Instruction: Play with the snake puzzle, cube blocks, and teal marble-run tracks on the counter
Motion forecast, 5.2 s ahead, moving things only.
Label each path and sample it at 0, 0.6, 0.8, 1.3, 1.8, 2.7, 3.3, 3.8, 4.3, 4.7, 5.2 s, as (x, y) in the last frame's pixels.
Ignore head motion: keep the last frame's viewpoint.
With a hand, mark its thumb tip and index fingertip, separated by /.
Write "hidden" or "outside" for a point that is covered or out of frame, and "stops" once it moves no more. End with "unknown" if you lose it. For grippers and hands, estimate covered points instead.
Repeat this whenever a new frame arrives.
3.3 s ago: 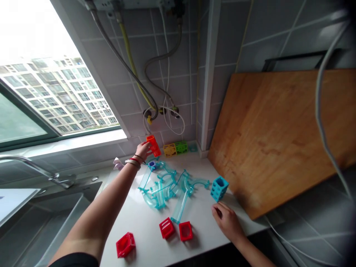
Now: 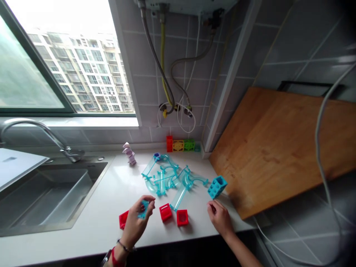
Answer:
curved teal track: (144, 209) outside outside outside outside outside (125, 212) (128, 214) (129, 215) (126, 212) (134, 218)
curved teal track: (200, 179) (200, 179) (200, 179) (200, 179) (200, 179) (200, 179) (193, 177) (193, 174) (193, 169) (198, 171) (155, 218)
left hand: (154, 203)/(153, 202) (169, 257)/(169, 256) outside outside outside (118, 222)/(125, 233) (143, 199)/(144, 207) (145, 200)/(146, 208) (149, 201)/(152, 203) (150, 203)/(149, 191) (151, 213)/(153, 197)
right hand: (209, 205)/(208, 208) (212, 206)/(209, 208) (212, 207)/(209, 208) (213, 207)/(210, 207) (213, 208)/(211, 207) (198, 199)/(195, 196) (196, 184)/(190, 177) (194, 174)/(193, 170) (192, 166)/(196, 165) (191, 167)/(193, 162) (143, 212)/(152, 200)

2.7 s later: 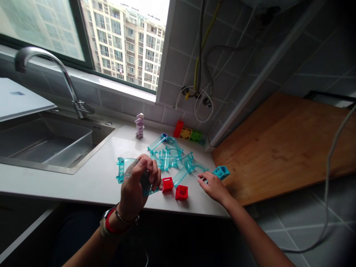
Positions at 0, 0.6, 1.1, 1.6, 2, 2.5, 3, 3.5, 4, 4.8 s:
curved teal track: (133, 172) (147, 165) (149, 168) (152, 169) (154, 166) (156, 174) (160, 172) (161, 175) (170, 177) (179, 179)
curved teal track: (201, 167) (194, 164) (194, 161) (196, 157) (202, 157) (166, 177) (162, 171) (166, 176) (175, 177) (183, 181)
left hand: (149, 158)/(149, 172) (158, 158)/(157, 166) (160, 160)/(158, 168) (162, 162)/(162, 167) (162, 165)/(159, 157) (161, 175)/(162, 163) (163, 170)/(166, 163) (167, 172)/(171, 161) (175, 186)/(176, 170) (180, 197)/(181, 179)
right hand: (199, 179)/(197, 177) (196, 170)/(191, 162) (196, 160)/(195, 158) (197, 153)/(200, 153) (198, 152)/(200, 148) (158, 168)/(165, 162) (149, 171)/(158, 162) (150, 177)/(157, 162) (159, 177)/(167, 162) (180, 188)/(181, 168)

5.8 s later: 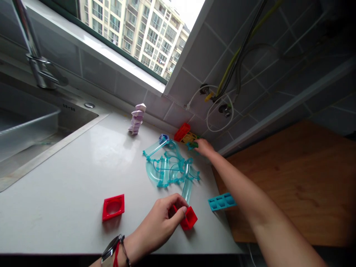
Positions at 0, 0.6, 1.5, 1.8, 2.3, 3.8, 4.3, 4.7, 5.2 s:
curved teal track: (192, 145) (184, 146) (182, 146) (182, 147) (183, 150) (187, 149) stops
curved teal track: (192, 145) (184, 146) (182, 146) (182, 147) (183, 150) (187, 149) stops
left hand: (189, 208)/(190, 213) (179, 197)/(181, 201) (175, 199)/(178, 201) (176, 199)/(178, 202) (176, 200)/(180, 203) (178, 207)/(183, 209) stops
right hand: (195, 149)/(194, 142) (186, 146)/(183, 142) (180, 145)/(175, 142) (175, 144)/(174, 142) (180, 141)/(179, 138) (204, 148)/(206, 146) (204, 150)/(205, 148) (201, 152)/(203, 150) (201, 152)/(203, 150)

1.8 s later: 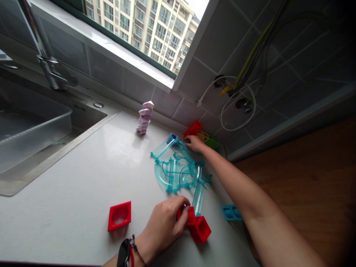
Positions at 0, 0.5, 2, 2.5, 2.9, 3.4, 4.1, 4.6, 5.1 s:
left hand: (186, 209)/(190, 212) (187, 210)/(191, 213) (189, 217)/(195, 220) (190, 217)/(194, 221) (190, 217)/(194, 220) (190, 217)/(194, 220) (190, 217)/(195, 219) (191, 217)/(193, 219) (170, 259)/(178, 258)
right hand: (184, 144)/(184, 142) (191, 141)/(189, 137) (216, 148)/(218, 146) (216, 150)/(217, 148) (213, 152)/(214, 149) (213, 152)/(215, 149) (214, 153)/(215, 151) (214, 184)/(209, 175) (218, 246)/(213, 246)

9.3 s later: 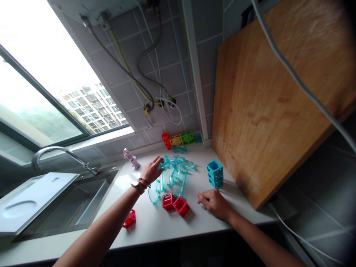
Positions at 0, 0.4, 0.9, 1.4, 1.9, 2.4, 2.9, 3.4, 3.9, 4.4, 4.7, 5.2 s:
straight teal track: (162, 165) (154, 156) (135, 167) (152, 204) (145, 204) (135, 213) (135, 214) (136, 208) (144, 204) (148, 207) (152, 206) (157, 206)
straight teal track: (161, 177) (155, 160) (137, 174) (151, 212) (148, 200) (133, 215) (132, 215) (134, 210) (141, 208) (146, 211) (149, 209) (155, 210)
left hand: (161, 168)/(164, 164) (160, 160)/(155, 159) (140, 163)/(141, 165) (152, 192)/(157, 188) (139, 187)/(153, 185) (125, 201)/(140, 197) (124, 200)/(139, 197) (119, 198)/(136, 192) (126, 202)/(135, 193) (130, 206)/(137, 198) (133, 207)/(139, 202) (139, 214)/(144, 205)
right hand: (197, 194)/(199, 206) (197, 195)/(200, 208) (168, 198)/(167, 195) (156, 217)/(169, 214) (155, 202)/(162, 196) (138, 216)/(148, 199) (136, 222)/(148, 203) (141, 226)/(155, 203) (157, 217)/(169, 198) (164, 220)/(174, 202) (168, 215)/(178, 199) (176, 214)/(184, 196)

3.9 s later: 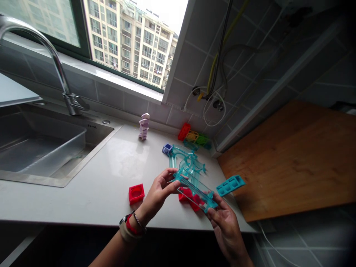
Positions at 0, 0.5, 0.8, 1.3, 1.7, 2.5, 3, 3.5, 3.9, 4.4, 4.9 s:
straight teal track: (194, 190) (199, 195) (203, 194) (209, 197) (212, 203) (190, 168) (175, 129) (160, 129) stops
straight teal track: (194, 193) (198, 197) (202, 197) (208, 200) (212, 207) (190, 169) (175, 129) (160, 129) stops
left hand: (180, 180)/(178, 173) (185, 186)/(181, 180) (189, 189)/(183, 184) (192, 198)/(188, 190) (195, 204)/(193, 192) (183, 174)/(185, 160) (177, 166)/(175, 154) (179, 168)/(177, 159) (176, 170)/(174, 159) (170, 186)/(169, 177) (167, 179)/(169, 177)
right hand: (210, 208)/(209, 192) (217, 212)/(212, 197) (222, 210)/(217, 196) (232, 211)/(228, 196) (235, 222)/(234, 203) (200, 179)/(194, 165) (177, 131)/(177, 126) (163, 132)/(163, 129) (166, 133)/(166, 129) (176, 159)/(180, 158) (175, 164)/(178, 163)

